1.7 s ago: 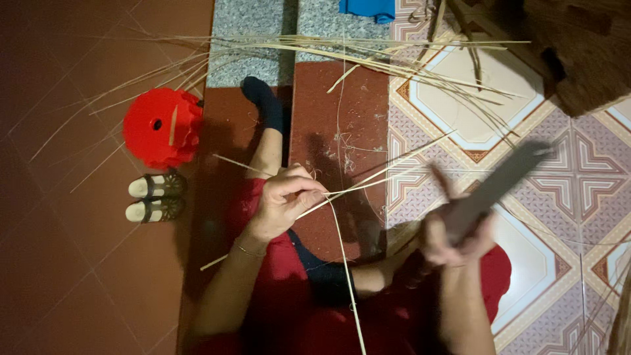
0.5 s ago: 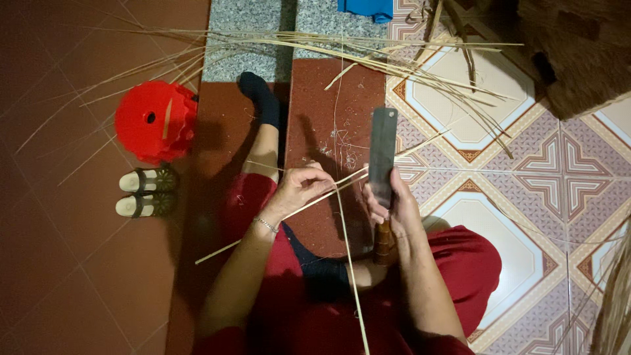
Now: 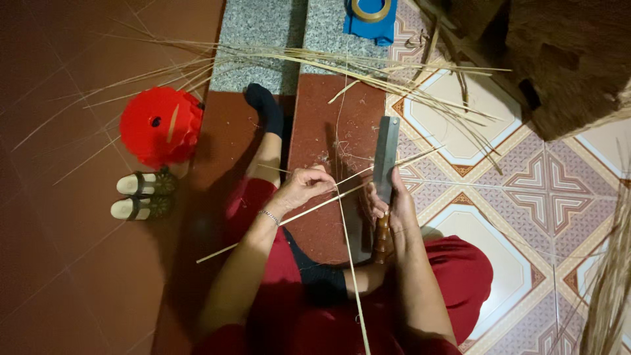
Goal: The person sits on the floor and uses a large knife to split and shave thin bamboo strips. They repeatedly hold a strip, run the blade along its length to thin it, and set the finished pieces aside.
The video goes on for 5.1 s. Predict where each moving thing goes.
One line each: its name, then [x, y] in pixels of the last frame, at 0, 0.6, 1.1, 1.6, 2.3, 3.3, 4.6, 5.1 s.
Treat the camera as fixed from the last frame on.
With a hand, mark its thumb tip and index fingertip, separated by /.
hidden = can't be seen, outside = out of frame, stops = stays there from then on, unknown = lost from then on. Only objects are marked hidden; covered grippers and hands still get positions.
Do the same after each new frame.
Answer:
large knife with wooden handle: [384, 185] [399, 179] [385, 181] [363, 184] [364, 181] [354, 184] [285, 217] [311, 205]
thin bamboo strip: [347, 245] [352, 225] [357, 214] [363, 215] [362, 204] [261, 197] [311, 181] [303, 211]
left hand: [341, 184]/[344, 182] [347, 168]/[347, 166] [350, 164]/[348, 161] [365, 167]/[352, 168] [354, 166]/[349, 161] [181, 127]/[184, 127] [279, 222]/[280, 221] [270, 241]/[275, 236]
right hand: [397, 157]/[369, 181] [416, 140]/[391, 151] [401, 152]/[364, 162] [373, 160]/[345, 184] [366, 143]/[344, 167] [354, 151]/[330, 166] [299, 221]/[291, 207] [319, 205]/[317, 194]

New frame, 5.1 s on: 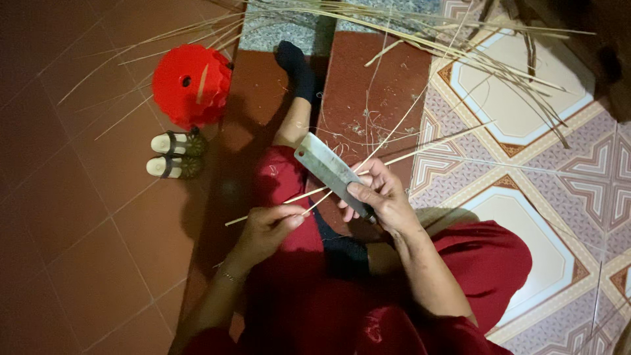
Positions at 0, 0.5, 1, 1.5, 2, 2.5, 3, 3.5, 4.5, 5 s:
large knife with wooden handle: [342, 184] [335, 191] [353, 188] [376, 180] [350, 186] [393, 172] [419, 170] [475, 171] [476, 161] [350, 187]
thin bamboo strip: [333, 190] [341, 185] [340, 194] [343, 189] [339, 192] [353, 186] [350, 190] [325, 174] [435, 153] [393, 163]
left hand: [298, 218]/[303, 213] [308, 212]/[312, 205] [309, 211]/[313, 210] [285, 217]/[290, 218] [313, 206]/[315, 201] [295, 207]/[299, 205] [290, 210]/[291, 206] [280, 197]/[282, 195] [311, 189]/[313, 184] [339, 186]/[344, 187]
right hand: [351, 186]/[350, 174] [346, 196]/[346, 185] [362, 192]/[359, 181] [384, 184]/[387, 175] [365, 191]/[364, 181] [403, 180]/[406, 170] [427, 173]/[431, 166] [480, 155]/[479, 155] [483, 157]/[486, 146] [363, 188]/[357, 169]

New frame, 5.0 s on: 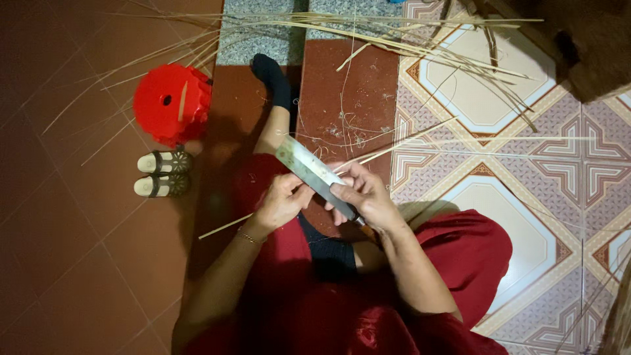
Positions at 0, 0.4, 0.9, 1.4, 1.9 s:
large knife with wooden handle: [324, 184] [368, 160] [318, 190] [349, 175] [311, 195]
thin bamboo strip: [365, 158] [349, 167] [334, 174] [328, 188] [323, 178]
left hand: [315, 185]/[320, 186] [297, 203]/[299, 203] [302, 199]/[308, 201] [298, 204]/[303, 209] [293, 199]/[291, 195]
right hand: [337, 184]/[331, 166] [372, 162]/[370, 156] [327, 189]/[322, 181] [354, 176]/[353, 164] [319, 193]/[316, 187]

